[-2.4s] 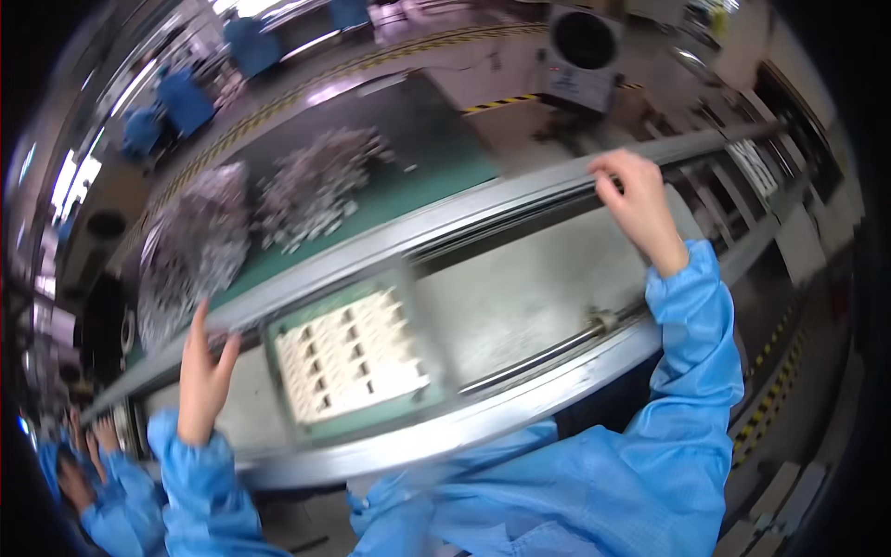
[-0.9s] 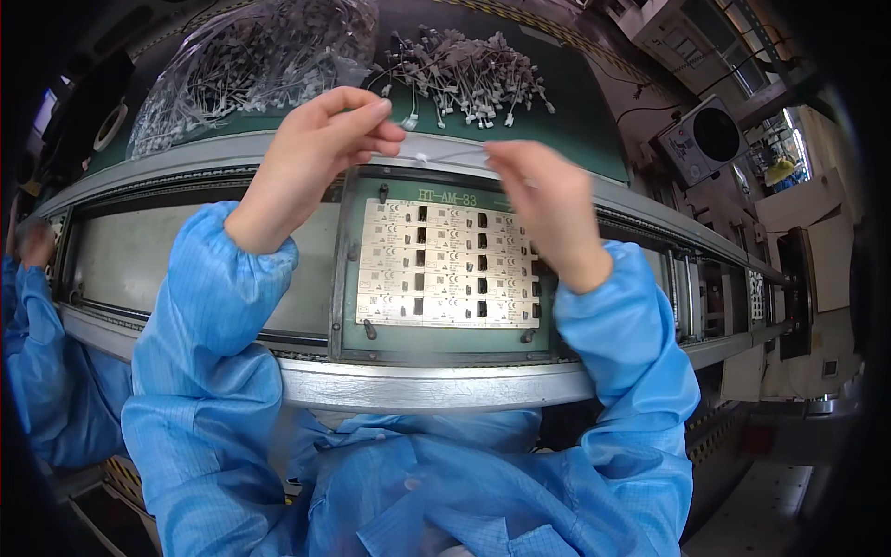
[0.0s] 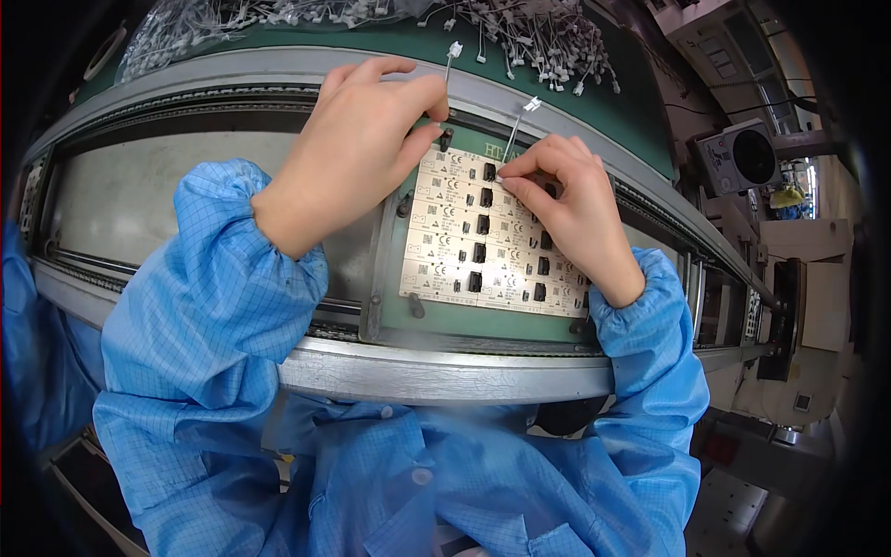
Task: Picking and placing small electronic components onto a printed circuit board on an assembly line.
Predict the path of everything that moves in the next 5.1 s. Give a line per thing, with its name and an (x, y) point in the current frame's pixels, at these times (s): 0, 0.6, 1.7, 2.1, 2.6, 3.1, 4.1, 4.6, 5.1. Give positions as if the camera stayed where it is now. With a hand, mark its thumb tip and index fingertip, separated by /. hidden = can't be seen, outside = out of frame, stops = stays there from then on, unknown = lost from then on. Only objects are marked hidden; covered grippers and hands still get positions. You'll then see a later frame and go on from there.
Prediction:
wire with white connectors: (448, 81) (435, 107) (427, 112) (440, 115) stops
wire with white connectors: hidden hidden hidden (622, 153) (589, 161) (581, 159) (607, 159) stops
wire with white connectors: hidden hidden hidden hidden hidden (444, 1) (476, 148) (484, 137) (473, 141)
left hand: (425, 129)/(429, 115) (412, 156)/(412, 151) (402, 174)/(413, 155) (412, 20)/(404, 11) (402, 19)/(397, 9) (415, 1)/outside (410, 196)/(419, 191) (421, 182)/(425, 176) (417, 183)/(419, 173)
right hand: (511, 181)/(510, 175) (520, 99)/(517, 87) (642, 42)/(628, 47) (592, 171)/(596, 161) (568, 205)/(567, 196) (579, 222)/(565, 201) (512, 6)/(509, 8) outside outside

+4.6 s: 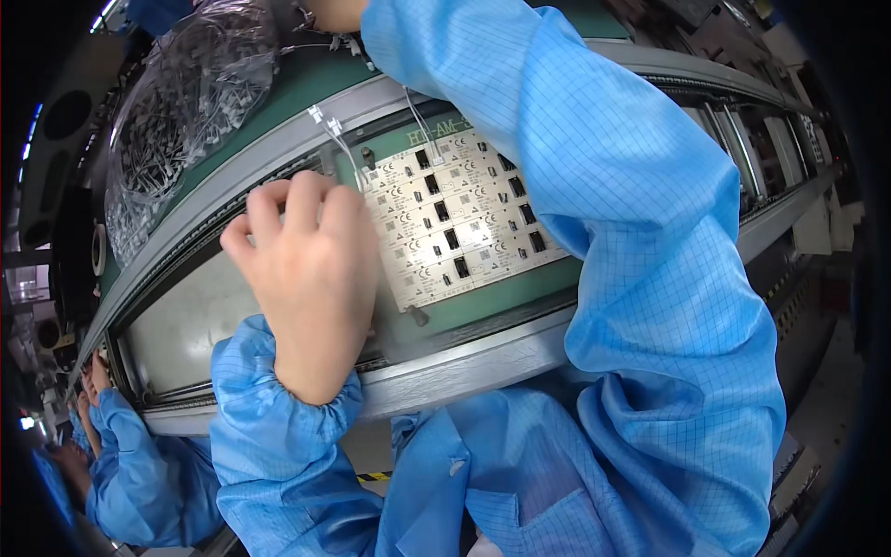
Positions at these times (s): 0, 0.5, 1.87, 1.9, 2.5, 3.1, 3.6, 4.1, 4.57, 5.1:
wire with white connectors: hidden hidden hidden hidden (386, 69) (416, 131) (418, 143) (422, 140) (435, 138) (435, 138)
wire with white connectors: hidden hidden hidden hidden hidden hidden (339, 70) (360, 161) (367, 160) (385, 165)
left hand: (355, 218)/(352, 212) (358, 217)/(354, 209) (358, 229)/(362, 211) (356, 232)/(361, 212) (309, 57)/(311, 46) (330, 23)/(339, 17) (330, 61)/(337, 62) (276, 197)/(293, 175) (365, 228)/(371, 224) (355, 219)/(358, 209)
right hand: (314, 19)/(317, 13) outside (640, 45)/(618, 20) (639, 48)/(618, 22) (440, 165)/(408, 111) (450, 178)/(448, 171) (466, 178)/(459, 175) (484, 185)/(460, 183) (373, 65)/(384, 54) outside

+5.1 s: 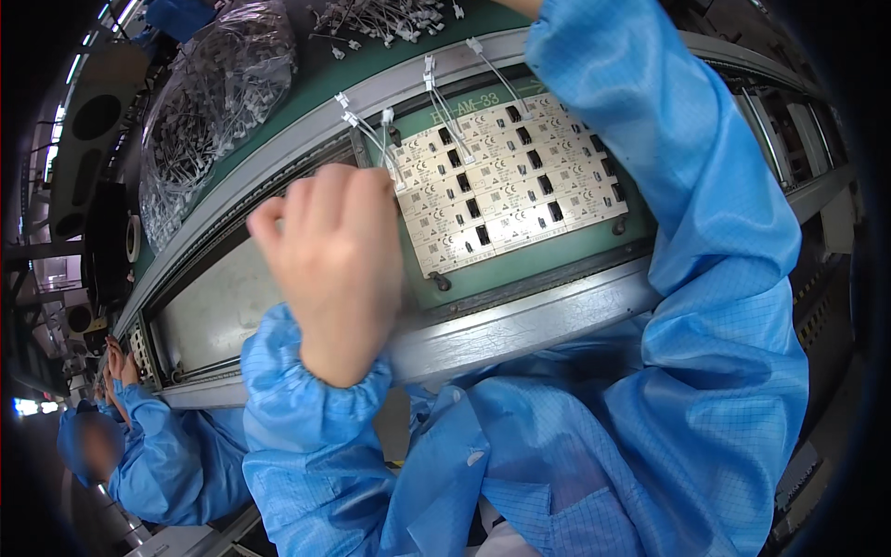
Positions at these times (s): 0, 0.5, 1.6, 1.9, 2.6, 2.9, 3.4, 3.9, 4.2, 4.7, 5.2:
wire with white connectors: (386, 148) (382, 169) (390, 168) stops
wire with white connectors: hidden hidden (468, 80) (436, 115) (459, 135) (457, 134) (469, 136) stops
wire with white connectors: hidden hidden hidden hidden hidden (333, 29) (387, 120) (371, 179) (386, 193) (415, 188) (391, 196)
left hand: (366, 200)/(368, 191) (387, 217)/(388, 210) (326, 22)/(313, 20) (327, 23)/(318, 20) outside (296, 42)/(307, 42) (360, 186)/(362, 174) (361, 232)/(365, 215) (409, 249)/(416, 228) (408, 245)/(411, 233) (409, 245)/(413, 236)
right hand: outside outside (513, 107)/(502, 91) (482, 156)/(471, 150) (497, 179)/(495, 176) (509, 174)/(498, 174) (405, 41)/(393, 38) (395, 46)/(382, 45) (370, 30)/(367, 32) (393, 24)/(398, 20) (353, 50)/(363, 39)

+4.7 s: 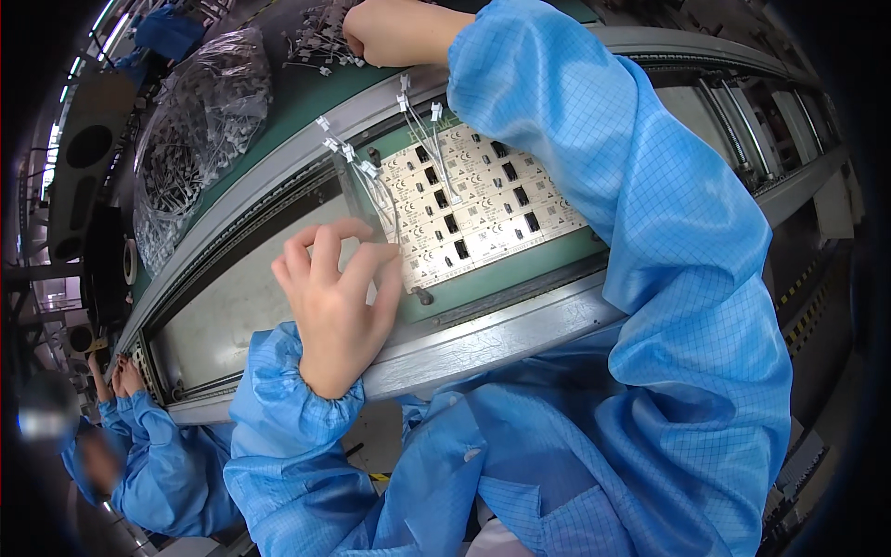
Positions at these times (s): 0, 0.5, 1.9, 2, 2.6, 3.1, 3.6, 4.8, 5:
wire with white connectors: (391, 207) (368, 216) (392, 200) stops
wire with white connectors: hidden hidden (469, 29) (497, 66) (497, 100) stops
wire with white connectors: hidden hidden hidden hidden hidden (381, 195) (369, 190) (404, 216) (400, 221)
wire with white connectors: hidden hidden hidden hidden hidden hidden hidden (511, 8) (537, 22)
left hand: (384, 265)/(384, 254) (385, 265)/(387, 257) (352, 119)/(348, 109) (350, 115)/(342, 110) (313, 63)/(322, 64) (353, 220)/(369, 196) (381, 241)/(380, 227) (415, 274)/(415, 271) (411, 281)/(412, 275)
right hand: (366, 41)/(372, 37) (328, 71)/(337, 59) (512, 33)/(499, 26) (526, 84)/(522, 73) (531, 138)/(526, 127) (542, 135)/(535, 128) (549, 96)/(524, 88) outside outside

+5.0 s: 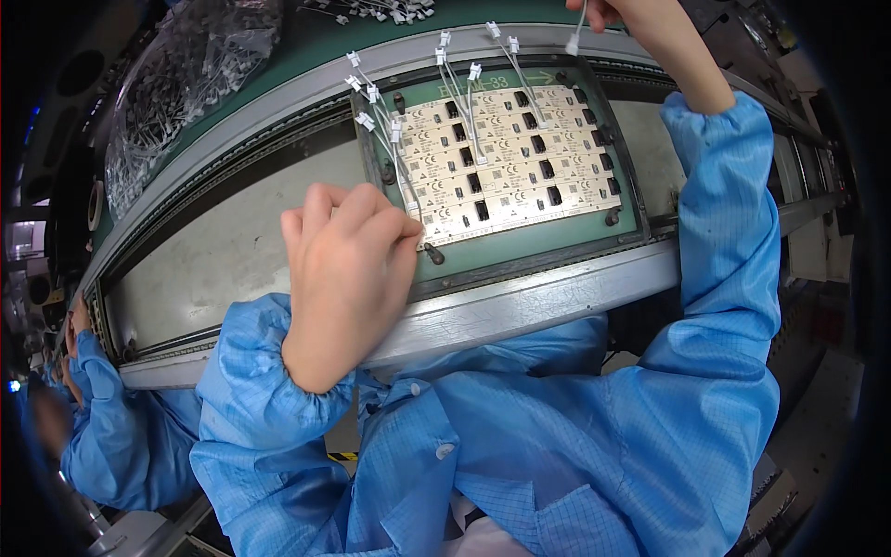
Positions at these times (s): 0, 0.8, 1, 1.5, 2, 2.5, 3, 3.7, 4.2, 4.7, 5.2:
wire with white connectors: (581, 19) (633, 38) (566, 62) (528, 100) (536, 103) (540, 105) hidden hidden (550, 106) stops
wire with white connectors: hidden hidden hidden hidden hidden hidden outside (384, 87) (487, 121) (485, 127) (486, 132)
wire with white connectors: hidden hidden hidden hidden hidden hidden hidden (342, 42) (616, 64) (605, 74) (594, 84)
left hand: (405, 245)/(409, 238) (385, 9)/(385, 4) (375, 7)/(373, 2) outside outside outside (355, 40)/(354, 21) (371, 139)/(370, 130) (482, 183)/(482, 178) (467, 199)/(478, 188) (471, 200)/(479, 188)
right hand: outside (650, 113)/(634, 76) (580, 124)/(578, 101) (569, 142)/(567, 133) (564, 151)/(563, 142) (579, 165)/(563, 152) (510, 103)/(502, 89) (372, 32)/(372, 26) (593, 39)/(574, 20) (600, 147)/(565, 139) (602, 161)/(567, 150)

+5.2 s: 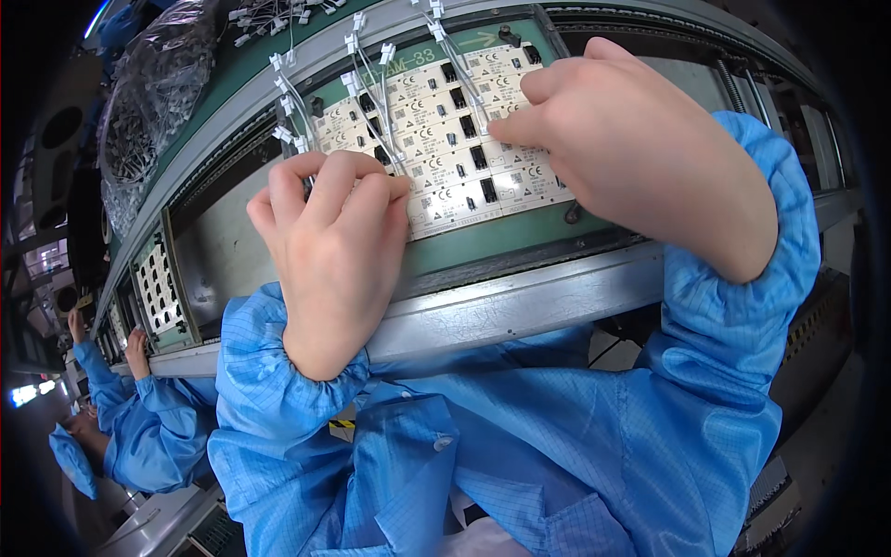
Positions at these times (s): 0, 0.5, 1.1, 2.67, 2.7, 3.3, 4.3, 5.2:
wire with white connectors: (379, 132) (393, 126) (394, 149) stops
wire with white connectors: (527, 42) (515, 63) (419, 19) (433, 117) (433, 120) (425, 132) (429, 150) (416, 153)
wire with white connectors: hidden hidden hidden (292, 86) (296, 85) (248, 196) (298, 191) (466, 95)
left hand: (392, 203)/(393, 192) (397, 208)/(404, 191) (258, 32)/(244, 8) (239, 147)/(316, 54) (241, 145)/(315, 58) (243, 234)/(252, 189) (244, 199)/(278, 154) (347, 131)/(368, 109)
right hand: (555, 139)/(507, 128) (542, 76)/(535, 58) (538, 86)/(505, 58) (550, 150)/(545, 136) (551, 150)/(546, 135) (555, 143)/(545, 125) (564, 140)/(552, 122) (575, 125)/(573, 111)

